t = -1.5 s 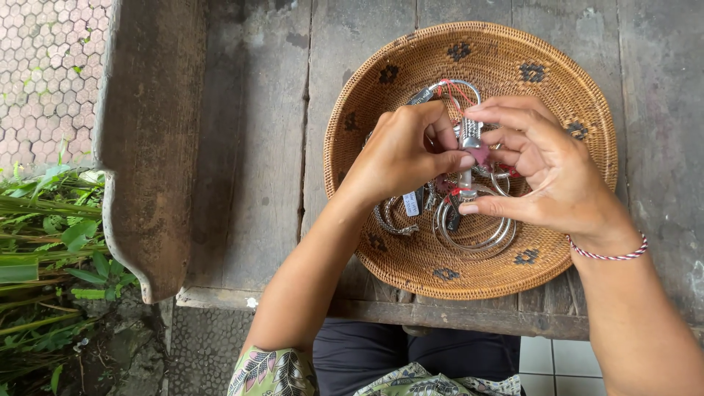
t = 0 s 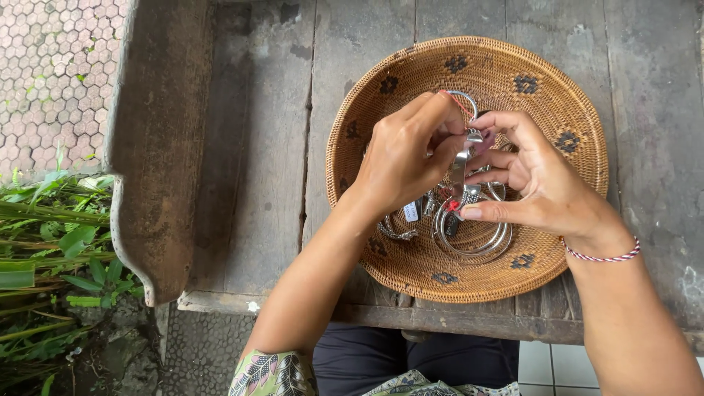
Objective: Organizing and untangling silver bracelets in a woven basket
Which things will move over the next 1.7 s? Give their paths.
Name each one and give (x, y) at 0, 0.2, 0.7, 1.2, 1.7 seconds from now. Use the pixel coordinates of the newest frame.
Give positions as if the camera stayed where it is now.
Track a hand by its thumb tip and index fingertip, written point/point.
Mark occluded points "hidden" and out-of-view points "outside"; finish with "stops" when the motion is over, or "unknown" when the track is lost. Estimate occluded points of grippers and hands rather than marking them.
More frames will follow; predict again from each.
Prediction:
wide silver cuff bracelet: (464, 165) (465, 164) (468, 158) (475, 149) (479, 152)
small purple polishing cloth: (481, 145) (480, 141) (469, 145) (459, 114) (467, 146)
left hand: (451, 139)/(450, 134) (450, 139)/(451, 131) (443, 152)/(443, 142) (446, 115)/(455, 104) (457, 144)/(474, 136)
right hand: (470, 216)/(476, 129) (470, 214)/(475, 128) (471, 205)/(488, 112) (482, 184)/(490, 103) (485, 178)/(483, 112)

